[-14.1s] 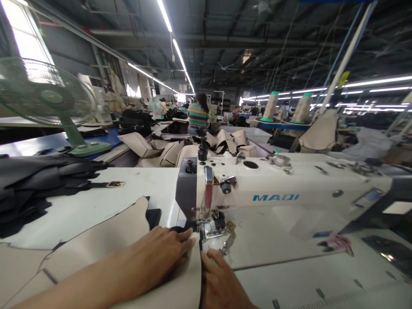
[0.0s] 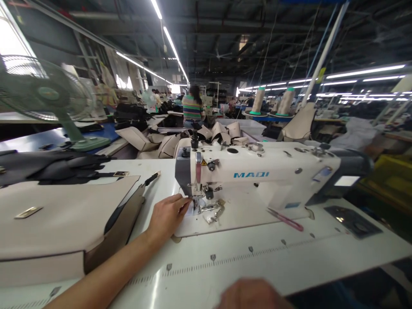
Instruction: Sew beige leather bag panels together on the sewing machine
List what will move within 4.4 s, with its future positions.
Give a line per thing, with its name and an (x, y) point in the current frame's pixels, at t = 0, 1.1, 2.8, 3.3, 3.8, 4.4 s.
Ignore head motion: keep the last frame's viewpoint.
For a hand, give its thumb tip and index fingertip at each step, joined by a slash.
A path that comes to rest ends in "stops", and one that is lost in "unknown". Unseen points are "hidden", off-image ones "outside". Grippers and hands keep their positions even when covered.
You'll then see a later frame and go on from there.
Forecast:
right hand: (232, 305)/(222, 296) (202, 205)/(205, 203) unknown

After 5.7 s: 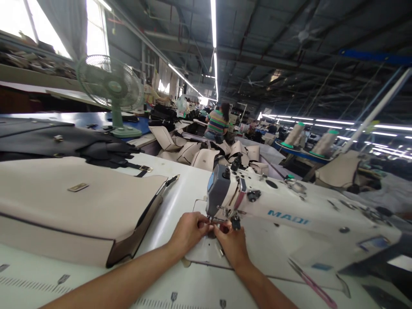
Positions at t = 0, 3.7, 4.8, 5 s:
beige leather bag: (77, 209) (70, 205) (123, 235) (130, 231)
left hand: (209, 226)/(210, 226) (147, 185)/(149, 176) (185, 251)/(201, 229) (195, 258)/(206, 235)

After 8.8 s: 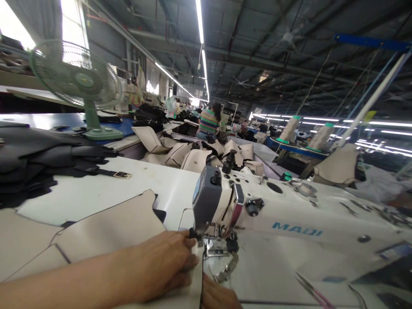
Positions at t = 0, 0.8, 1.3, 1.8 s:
right hand: (194, 298)/(183, 288) (241, 229)/(233, 231) (215, 281)/(223, 263) (205, 307)/(206, 275)

